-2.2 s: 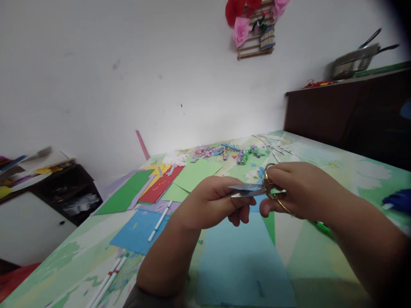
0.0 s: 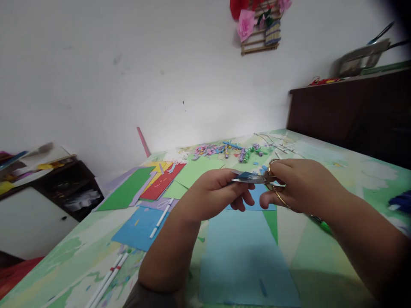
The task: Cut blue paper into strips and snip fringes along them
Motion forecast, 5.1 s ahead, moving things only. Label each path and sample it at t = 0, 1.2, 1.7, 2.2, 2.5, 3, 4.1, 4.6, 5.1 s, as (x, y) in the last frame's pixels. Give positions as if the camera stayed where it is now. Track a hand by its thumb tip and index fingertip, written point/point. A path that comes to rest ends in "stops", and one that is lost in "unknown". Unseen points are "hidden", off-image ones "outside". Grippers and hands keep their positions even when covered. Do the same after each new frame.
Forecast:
left hand: (248, 183)/(252, 191) (247, 183)/(252, 194) (250, 186)/(253, 197) (246, 179)/(249, 188) (243, 181)/(247, 194) (247, 184)/(252, 194) (248, 185)/(252, 200) (253, 188)/(257, 197) (247, 181)/(253, 196)

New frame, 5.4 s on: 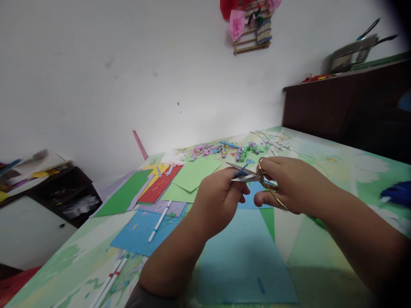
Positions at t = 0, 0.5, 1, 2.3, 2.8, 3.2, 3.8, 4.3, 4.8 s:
dark blue paper strip: (240, 173) (240, 174) (235, 175) (227, 161) (232, 167) (233, 170) (236, 171) (232, 172) (235, 176)
left hand: (240, 180)/(246, 193) (239, 183)/(243, 197) (240, 187)/(243, 197) (234, 166)/(236, 177) (236, 173)/(237, 189) (235, 176)/(236, 195) (240, 177)/(241, 192) (237, 176)/(240, 198) (237, 182)/(240, 201)
right hand: (249, 200)/(264, 181) (247, 204)/(265, 186) (246, 199)/(268, 189) (249, 192)/(269, 185) (249, 196)/(273, 191) (249, 199)/(273, 191) (254, 201)/(278, 188) (252, 204)/(273, 192) (252, 211)/(273, 195)

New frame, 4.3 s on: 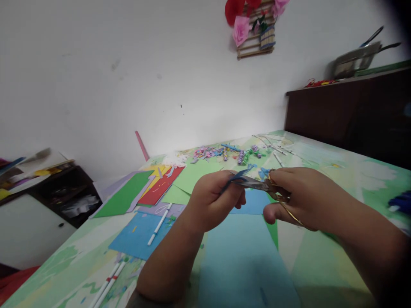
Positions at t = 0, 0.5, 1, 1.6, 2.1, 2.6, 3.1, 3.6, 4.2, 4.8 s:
gold-handled scissors: (265, 186) (266, 190) (265, 190) (266, 185) (265, 186) (265, 189) (265, 186) (264, 185) (264, 186) (263, 161)
dark blue paper strip: (236, 177) (240, 182) (241, 185) (245, 179) (244, 181) (243, 184) (242, 178) (241, 176) (241, 179) (227, 169)
left hand: (242, 181)/(245, 204) (242, 188)/(244, 207) (246, 193)/(248, 207) (246, 186)/(250, 206) (245, 188)/(247, 207) (248, 193)/(250, 206) (246, 186)/(247, 206) (246, 185)/(246, 205) (245, 191)/(243, 205) (235, 164)/(232, 168)
right hand: (256, 211)/(277, 198) (257, 219)/(278, 202) (257, 216)/(280, 198) (258, 217)/(277, 195) (258, 215)/(278, 196) (257, 217)/(279, 196) (256, 215)/(274, 194) (255, 212)/(277, 194) (255, 211)/(277, 195) (272, 160)/(248, 177)

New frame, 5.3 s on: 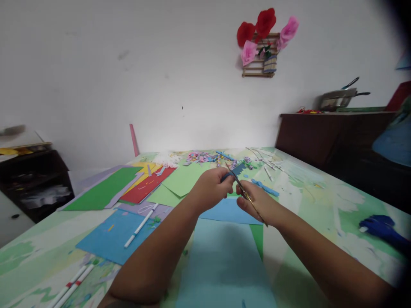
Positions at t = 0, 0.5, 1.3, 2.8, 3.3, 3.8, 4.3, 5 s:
gold-handled scissors: (242, 188) (241, 192) (242, 191) (242, 193) (241, 190) (239, 194) (240, 196) (238, 194)
left hand: (234, 177)/(231, 188) (229, 182)/(226, 193) (233, 183)/(228, 197) (233, 185)/(228, 199) (233, 183)/(234, 191) (229, 185)/(230, 195) (231, 186)/(231, 198) (228, 189)/(232, 196)
right hand: (232, 200)/(239, 196) (225, 210)/(236, 200) (226, 208)/(241, 203) (226, 208)/(241, 205) (227, 201)/(242, 202) (227, 206)/(236, 204) (230, 208)/(237, 208) (223, 206)/(239, 208)

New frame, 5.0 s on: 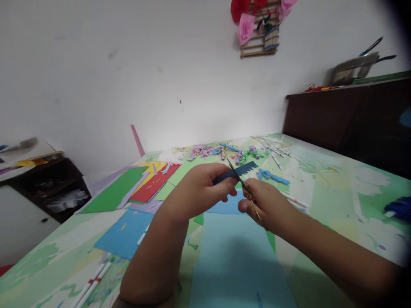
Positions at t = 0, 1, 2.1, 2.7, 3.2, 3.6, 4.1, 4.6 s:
gold-handled scissors: (245, 187) (245, 191) (243, 195) stops
left hand: (232, 183)/(238, 191) (228, 183)/(232, 195) (226, 186)/(230, 199) (228, 187)/(232, 201) (224, 183)/(226, 194) (229, 184)/(231, 196) (228, 182)/(228, 192) (228, 181)/(224, 195)
right hand: (229, 201)/(246, 201) (238, 208)/(243, 204) (236, 214)/(242, 209) (236, 214)/(242, 210) (232, 213)/(242, 208) (235, 211)/(241, 208) (233, 209)/(244, 207) (236, 212)/(242, 208)

